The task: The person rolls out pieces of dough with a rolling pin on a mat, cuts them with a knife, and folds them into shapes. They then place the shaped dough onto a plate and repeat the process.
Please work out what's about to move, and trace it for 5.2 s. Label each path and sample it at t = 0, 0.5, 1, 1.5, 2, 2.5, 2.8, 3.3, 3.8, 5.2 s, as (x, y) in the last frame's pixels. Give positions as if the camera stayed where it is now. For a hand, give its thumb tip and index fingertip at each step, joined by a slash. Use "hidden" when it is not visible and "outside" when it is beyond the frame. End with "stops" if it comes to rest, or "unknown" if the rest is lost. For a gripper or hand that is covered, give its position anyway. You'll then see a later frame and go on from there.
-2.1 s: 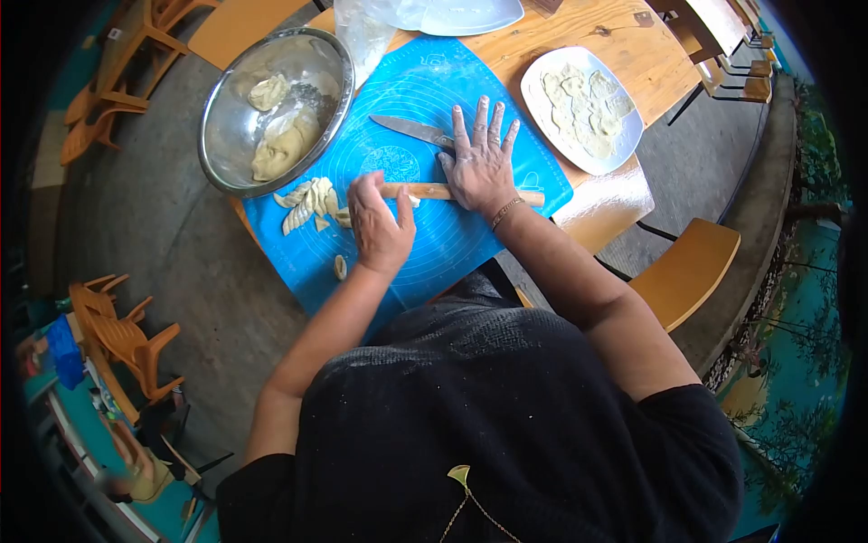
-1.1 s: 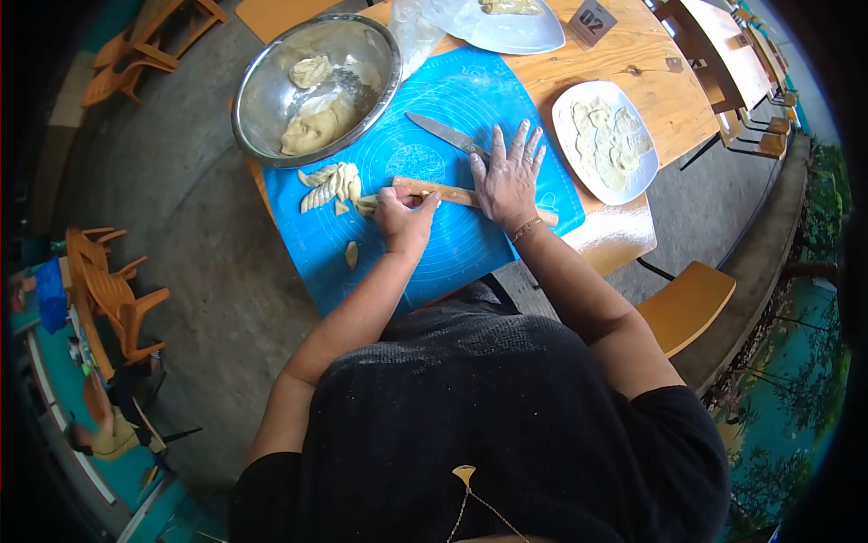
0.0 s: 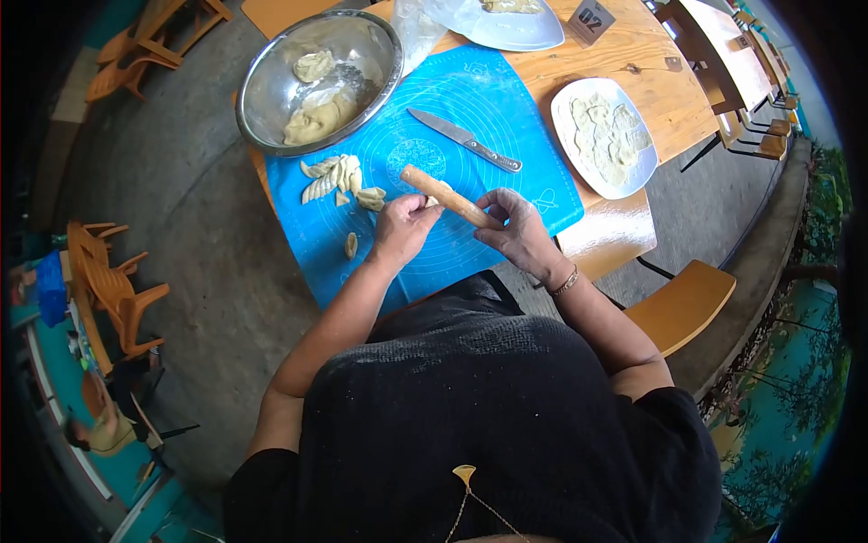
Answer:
wooden rolling pin: (479, 217) (474, 228) (473, 228) (477, 223) (487, 221) (490, 222) (492, 221) (494, 222) (496, 222) (505, 225)
small dough piece: (431, 201) (428, 196) (423, 198) (431, 203) (441, 197) (439, 198) (448, 207) (449, 209) (448, 206) (452, 216)
left hand: (441, 210)/(437, 210) (433, 198)/(434, 199) (427, 193)/(421, 204) (432, 182)/(433, 184) (438, 180)/(440, 182) (459, 177)/(454, 187) (458, 181)/(455, 194) (451, 185)/(458, 193) (453, 180)/(454, 191) (457, 197)/(461, 195)
right hand: (480, 230)/(482, 204) (467, 247)/(470, 222) (463, 242)/(469, 220) (467, 235)/(473, 212) (482, 220)/(477, 213) (482, 227)/(479, 221) (486, 229)/(483, 217) (490, 226)/(486, 220) (491, 229)/(488, 221) (509, 234)/(497, 227)

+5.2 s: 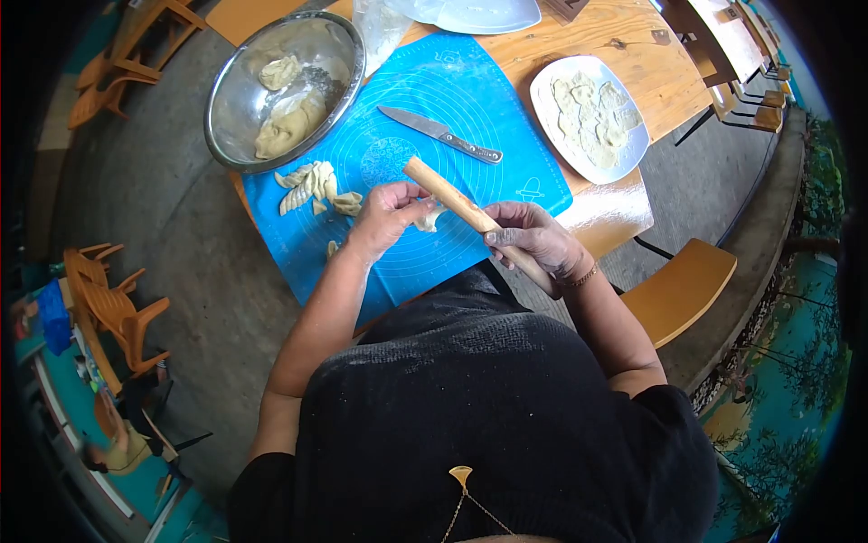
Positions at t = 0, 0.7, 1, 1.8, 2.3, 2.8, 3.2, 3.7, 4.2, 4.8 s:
wooden rolling pin: (484, 224) (498, 216) (490, 225) (482, 197) (482, 165) (474, 160) (476, 171) (449, 176) (377, 243) (327, 306)
small dough piece: (430, 217) (431, 201) (438, 209) (421, 196) (412, 198) (434, 212) (422, 216) (408, 216) (339, 281) (284, 333)
left hand: (433, 197)/(438, 194) (418, 182)/(432, 194) (425, 182)/(447, 192) (411, 172)/(431, 185) (414, 186)/(410, 186) (446, 211)/(426, 199) (416, 224)/(412, 208) (399, 222)/(401, 211) (316, 260)/(333, 264) (252, 316)/(289, 317)
right hand: (488, 234)/(476, 226) (500, 218)/(486, 214) (493, 228)/(484, 227) (485, 196)/(475, 196) (488, 165)/(469, 170) (478, 159)/(466, 167) (482, 172)/(466, 176) (455, 179)/(437, 182) (380, 249)/(368, 246) (323, 315)/(325, 309)

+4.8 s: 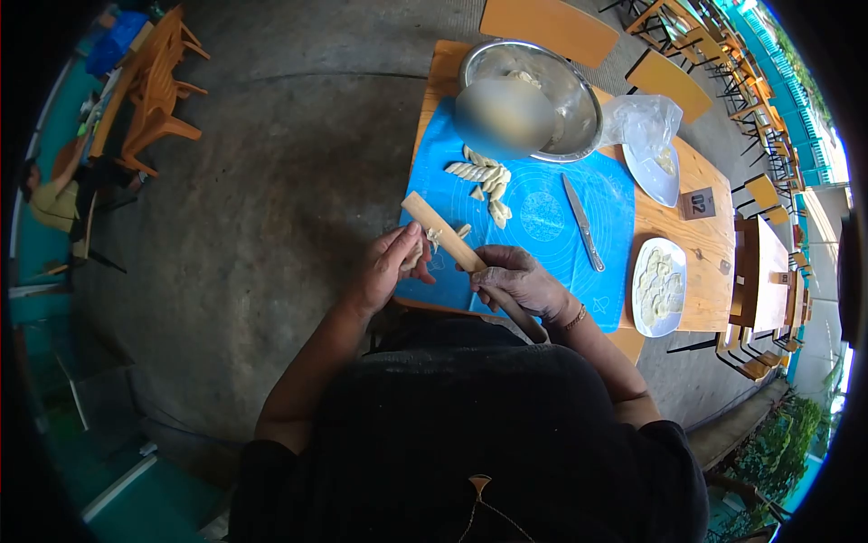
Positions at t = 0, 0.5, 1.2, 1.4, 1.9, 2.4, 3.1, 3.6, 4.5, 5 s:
wooden rolling pin: (476, 266) (426, 252) (393, 234) (378, 238) (367, 246) (473, 206) (503, 211) (506, 213) (538, 224) (590, 234)
small dough piece: (414, 254) (371, 255) (321, 256) hidden hidden hidden hidden hidden hidden hidden
left hand: (404, 215)/(429, 246) (388, 205)/(398, 243) (328, 218)/(343, 219) (321, 218)/(332, 225) (333, 210)/(346, 229) (382, 207)/(392, 208) (405, 198)/(417, 220) (452, 180)/(468, 185) (464, 185)/(481, 197) (544, 251)/(548, 251)
right hand: (474, 270)/(464, 267) (420, 258)/(426, 248) (383, 241)/(391, 235) (369, 247)/(377, 240) (357, 253)/(370, 262) (463, 202)/(453, 210) (495, 202)/(487, 211) (498, 219)/(492, 216) (541, 222)/(515, 222) (603, 205)/(581, 237)

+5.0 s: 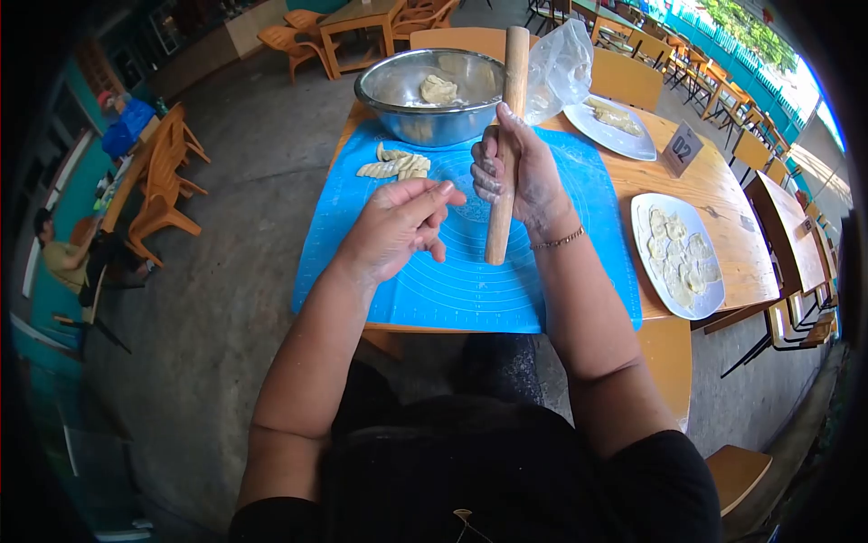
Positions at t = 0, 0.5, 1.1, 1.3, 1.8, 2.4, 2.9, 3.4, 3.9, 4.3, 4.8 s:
wooden rolling pin: (509, 147) (516, 143) (522, 136) (527, 141) (516, 146) (505, 229) (477, 265) (475, 266) (471, 260) (472, 257) (470, 245)
small dough piece: hidden hidden (473, 204) (471, 214) (467, 239) (461, 269) (458, 267) stops
left hand: (446, 182)/(463, 193) (475, 165)/(482, 175) (486, 209)/(483, 210) (494, 208)/(490, 209) (499, 244)/(493, 233) (468, 281)/(456, 264) (424, 238)/(410, 217) (457, 235)/(439, 183) (450, 224)/(428, 176) unknown
right hand: (505, 102)/(494, 149) (521, 96)/(502, 139) (543, 101)/(501, 133) (545, 104)/(507, 137) (529, 99)/(485, 133) (504, 238)/(506, 216) (467, 279)/(465, 250) (458, 235)/(475, 188) (458, 212)/(484, 174) (456, 202)/(483, 167) (450, 180)/(485, 152)

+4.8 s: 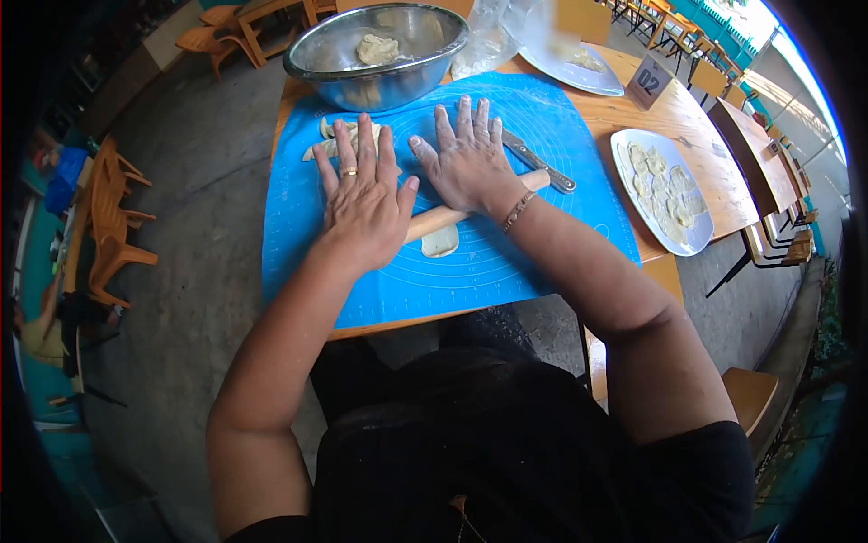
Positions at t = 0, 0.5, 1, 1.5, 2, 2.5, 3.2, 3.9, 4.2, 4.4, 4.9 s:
wooden rolling pin: (448, 213) (440, 193) (448, 158) (460, 198) (455, 222) (464, 259) (472, 271) (455, 225) (452, 249) (450, 272) (450, 249)
left hand: (408, 176)/(379, 122) (405, 175)/(388, 153) (410, 181)/(398, 160) (424, 222)/(406, 204) (429, 175)/(398, 138) (445, 245)/(402, 179) (404, 288)/(418, 259) (444, 183)/(408, 125) (444, 220)/(400, 166) (445, 251)/(402, 187) (430, 211)/(394, 154)
right hand: (412, 145)/(445, 106) (417, 92)/(438, 91) (457, 96)/(470, 124) (449, 168)/(474, 175) (434, 165)/(453, 125) (454, 217)/(476, 154) (499, 280)/(489, 254) (440, 169)/(458, 128) (441, 215)/(460, 159) (441, 244)/(459, 179) (445, 203)/(465, 144)

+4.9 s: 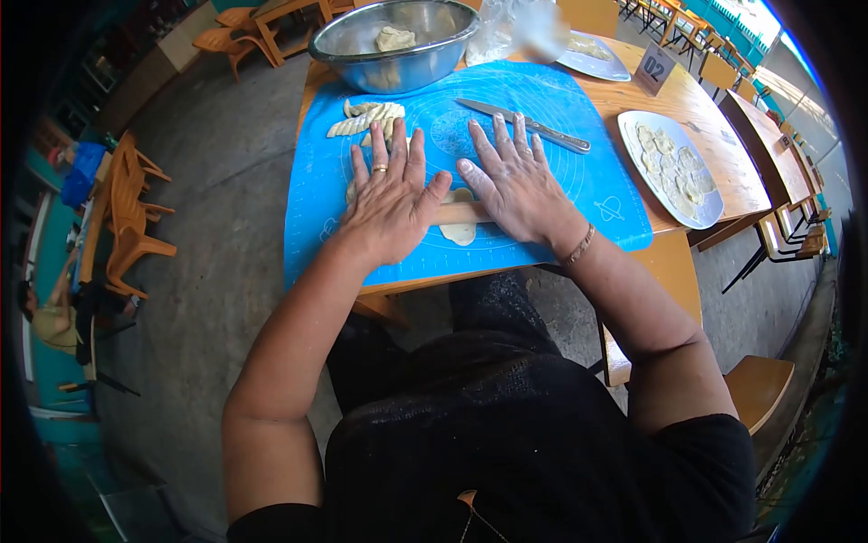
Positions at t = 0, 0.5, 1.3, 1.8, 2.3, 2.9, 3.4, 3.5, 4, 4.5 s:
wooden rolling pin: (467, 212) (465, 184) (472, 142) (479, 211) (483, 193) (493, 157) (475, 224) (481, 225) (529, 214) (515, 152)
left hand: (447, 171)/(414, 125) (451, 136)/(427, 89) (431, 157)/(423, 141) (440, 197)/(412, 140) (445, 151)/(418, 115) (418, 217)/(387, 150) (426, 228)/(387, 156) (441, 241)/(429, 174) (440, 249)/(440, 198) (435, 196)/(424, 186)
right hand: (461, 167)/(479, 118) (448, 119)/(470, 92) (520, 152)/(511, 129) (491, 226)/(523, 162) (496, 190)/(521, 143) (540, 194)/(544, 181) (531, 264)/(513, 219) (534, 267)/(517, 221) (563, 239)/(556, 210) (548, 187)/(543, 147)

